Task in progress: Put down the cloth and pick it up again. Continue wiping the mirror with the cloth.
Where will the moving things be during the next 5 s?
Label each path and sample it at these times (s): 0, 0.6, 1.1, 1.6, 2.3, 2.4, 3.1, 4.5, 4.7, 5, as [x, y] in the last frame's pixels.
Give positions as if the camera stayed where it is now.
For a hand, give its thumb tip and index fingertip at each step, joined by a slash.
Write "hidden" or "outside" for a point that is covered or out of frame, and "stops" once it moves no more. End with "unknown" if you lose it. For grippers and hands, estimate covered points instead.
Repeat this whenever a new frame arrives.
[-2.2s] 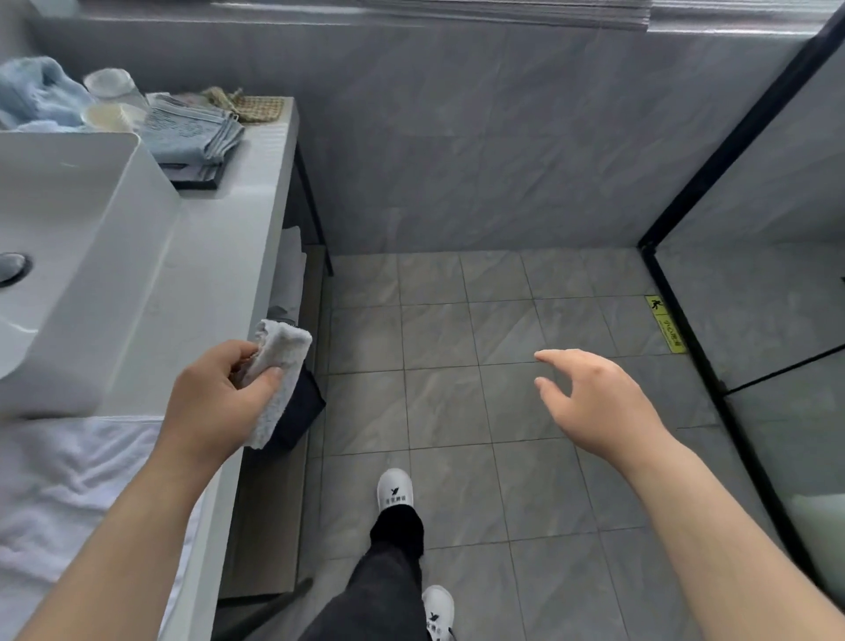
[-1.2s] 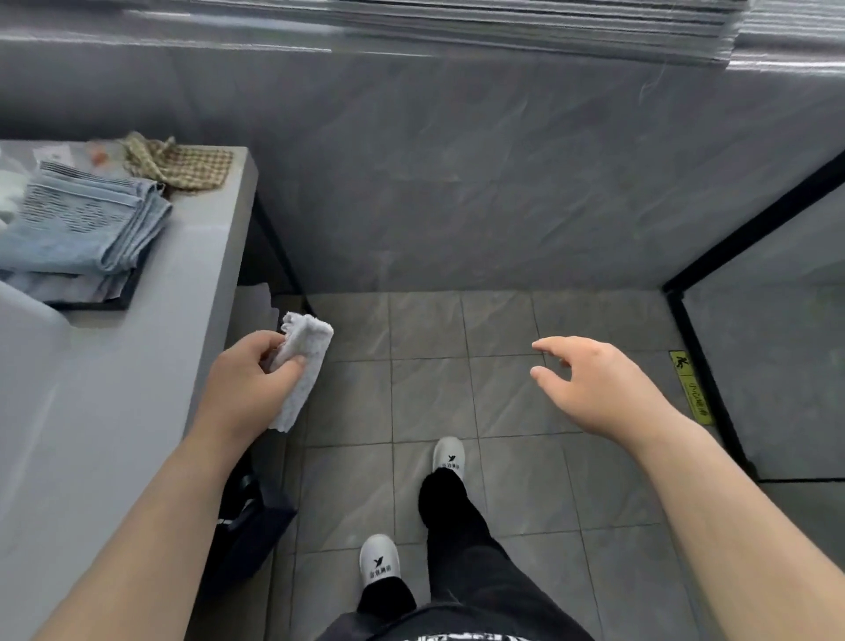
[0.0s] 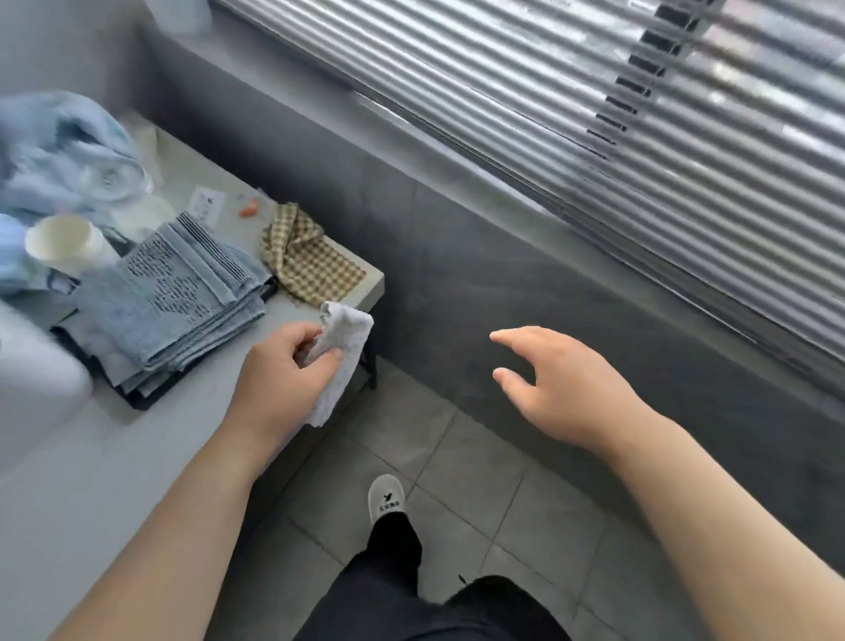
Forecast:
small white dotted cloth: [338, 352] [297, 267] [238, 257] [140, 177] [159, 113] [157, 112] [138, 110] outside outside outside
left hand: [335, 348]/[338, 348] [300, 279]/[297, 283] [237, 270]/[230, 266] [153, 197]/[137, 194] [142, 94]/[131, 104] [123, 111]/[119, 104] [25, 111]/[83, 104] outside outside outside
right hand: [498, 367]/[490, 330] [475, 230]/[456, 206] [381, 188]/[360, 173] [222, 146]/[215, 156] [149, 81]/[164, 94] [158, 65]/[167, 72] [110, 36]/[104, 43] outside outside unknown

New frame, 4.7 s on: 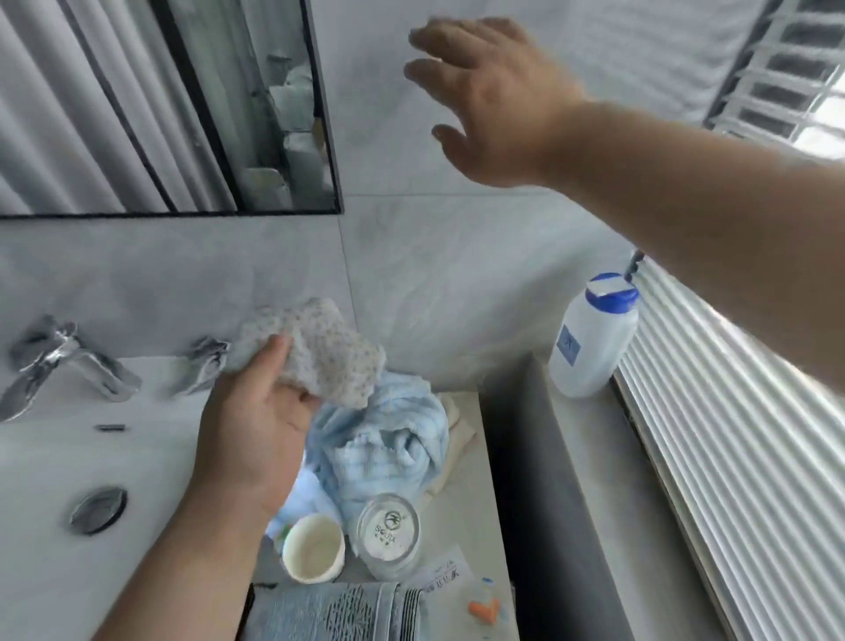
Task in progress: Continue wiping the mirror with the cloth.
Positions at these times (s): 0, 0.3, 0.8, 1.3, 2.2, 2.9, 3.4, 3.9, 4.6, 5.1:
small white dotted cloth: [314, 352] [266, 192] outside outside outside outside outside outside hidden hidden
left hand: [291, 332]/[306, 318] [261, 167]/[257, 186] outside outside outside outside outside outside unknown
right hand: [441, 121]/[418, 53] outside outside outside outside outside outside outside outside outside

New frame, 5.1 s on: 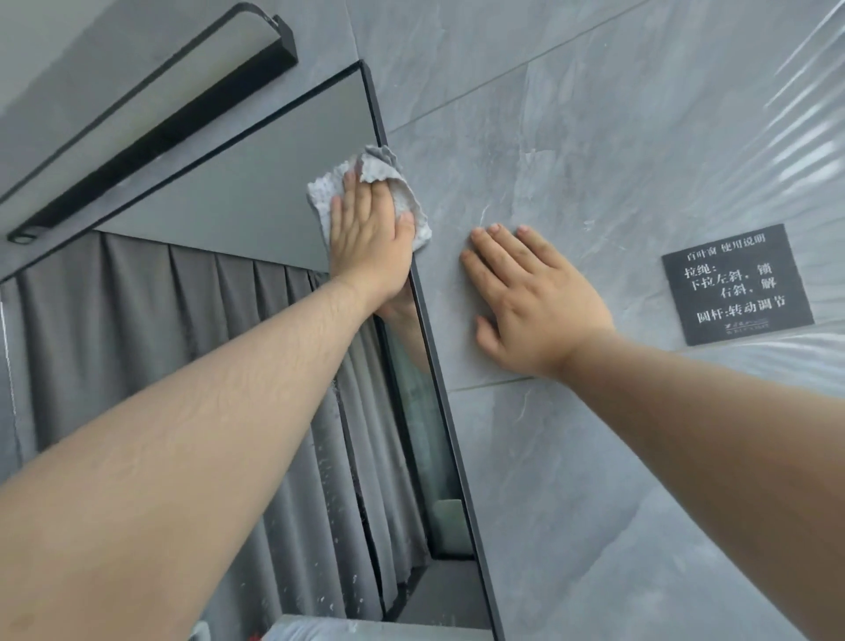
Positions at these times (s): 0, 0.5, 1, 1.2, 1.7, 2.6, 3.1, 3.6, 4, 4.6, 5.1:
small white dotted cloth: [368, 205] [406, 375] [374, 242] [384, 314] [405, 467] [406, 462] [414, 512] [389, 431] [416, 572] [377, 403] [427, 607]
left hand: [400, 207]/[372, 173] [439, 401]/[421, 370] [405, 252]/[373, 216] [421, 329]/[388, 289] [439, 501]/[432, 500] [440, 484]/[412, 432] [450, 538]/[436, 512] [425, 453]/[394, 408] [453, 601]/[436, 585] [414, 421]/[380, 381] outside
right hand: [483, 314]/[480, 251] [487, 334]/[489, 263] [494, 365]/[500, 294] [496, 366]/[499, 295] [495, 365]/[499, 294] [503, 385]/[505, 313] [508, 406]/[511, 332] [505, 417]/[511, 334] [509, 456]/[506, 373] [514, 471]/[512, 387] [515, 471]/[517, 393]

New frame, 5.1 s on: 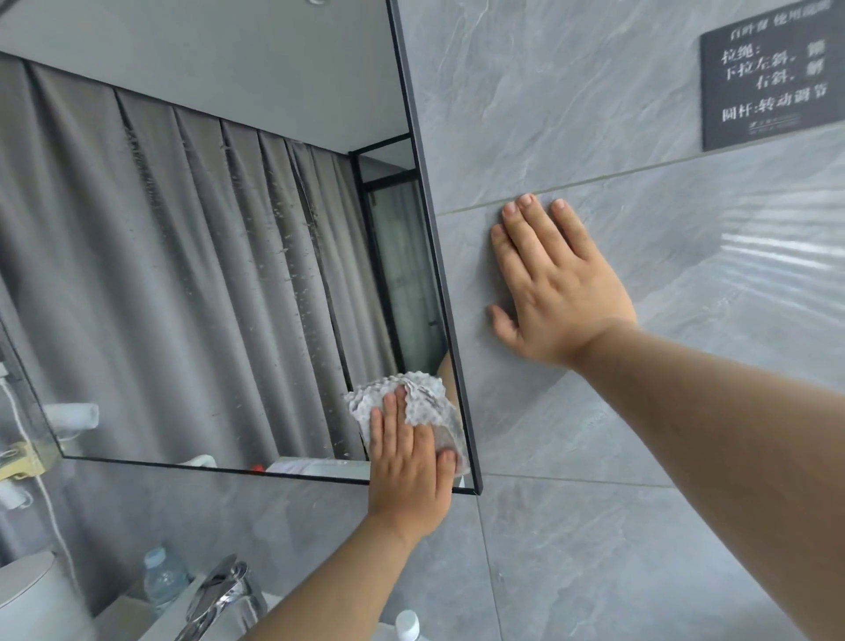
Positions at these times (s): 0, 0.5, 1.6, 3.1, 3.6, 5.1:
small white dotted cloth: [408, 419] [366, 242] [322, 275] [418, 340] [313, 162] [229, 141]
left hand: [440, 450]/[426, 451] [402, 261]/[368, 224] [349, 288]/[322, 260] [455, 372]/[436, 348] [345, 179]/[310, 132] [251, 128]/[204, 108]

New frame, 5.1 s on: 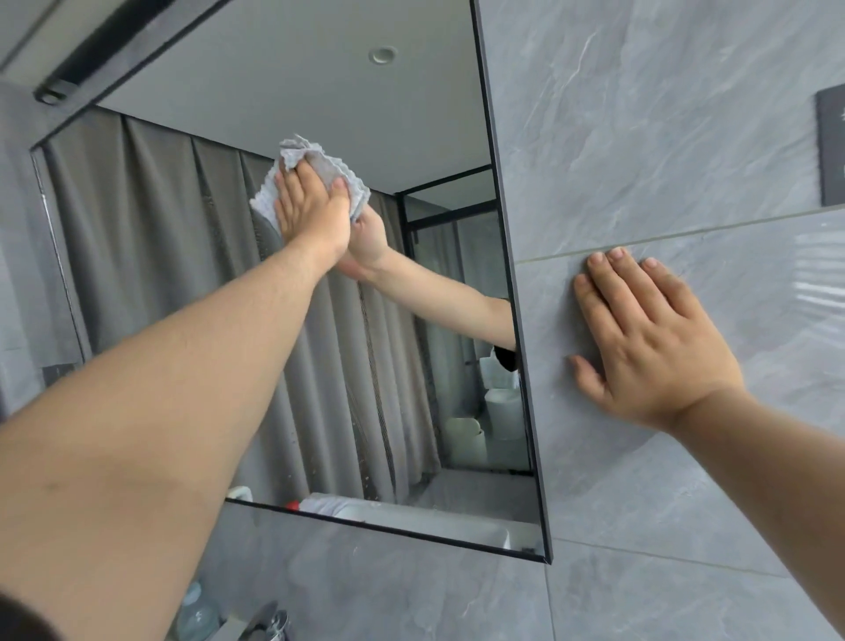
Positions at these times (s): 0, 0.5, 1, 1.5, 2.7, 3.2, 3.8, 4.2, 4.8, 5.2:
small white dotted cloth: [310, 188] [371, 395] [345, 329] [293, 201] [460, 169] [475, 296] [466, 307] [469, 350] [461, 486] [360, 486]
left hand: [333, 177]/[291, 159] [399, 412]/[370, 372] [377, 340]/[356, 316] [328, 203]/[305, 178] [501, 190]/[466, 143] [518, 326]/[488, 280] [508, 333]/[480, 289] [512, 377]/[476, 321] [494, 509]/[472, 479] [376, 477]/[347, 469]
right hand: [580, 343]/[595, 266] [582, 343]/[596, 265] [581, 343]/[595, 266] [582, 343]/[596, 268] [585, 344]/[595, 269] [587, 342]/[596, 267] [587, 341]/[596, 264] [589, 382]/[592, 307] stops

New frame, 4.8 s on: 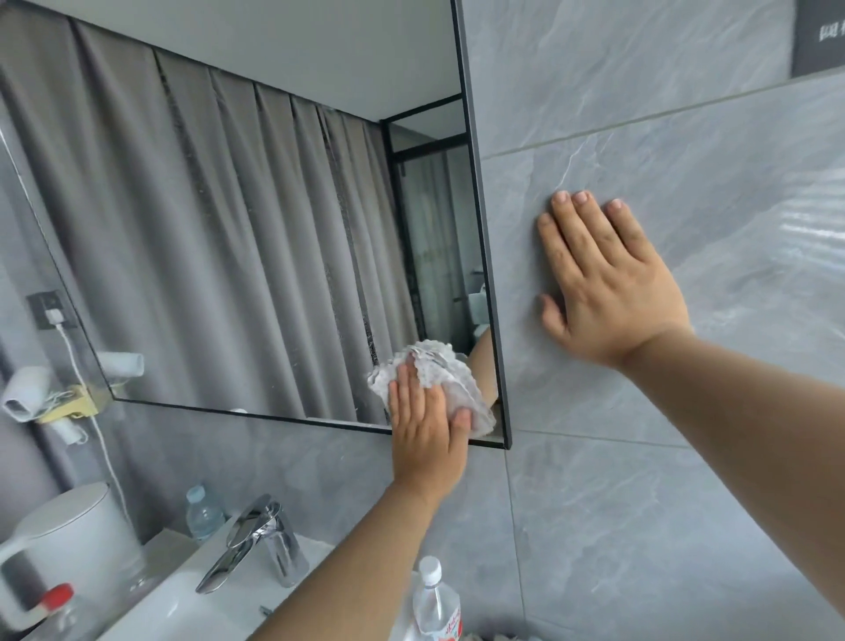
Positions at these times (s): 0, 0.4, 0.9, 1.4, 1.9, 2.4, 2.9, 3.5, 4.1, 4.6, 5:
small white dotted cloth: [430, 389] [338, 394] [421, 500] [456, 510] [438, 379] [389, 374] [355, 328] [316, 269] [419, 295] [395, 214] [385, 210]
left hand: [460, 407]/[441, 384] [352, 384]/[326, 380] [408, 441]/[439, 448] [442, 509]/[432, 473] [414, 339]/[380, 358] [397, 362]/[355, 347] [379, 330]/[334, 303] [329, 261]/[289, 242] [456, 312]/[433, 252] [418, 223]/[397, 167] [413, 221]/[386, 168]
right hand: [547, 285]/[555, 205] [547, 284]/[555, 206] [461, 412]/[462, 371] [470, 437]/[497, 466] [448, 371]/[468, 419] [572, 244]/[554, 190] [559, 250]/[546, 191] [560, 249]/[545, 190] [558, 250]/[545, 189] stops

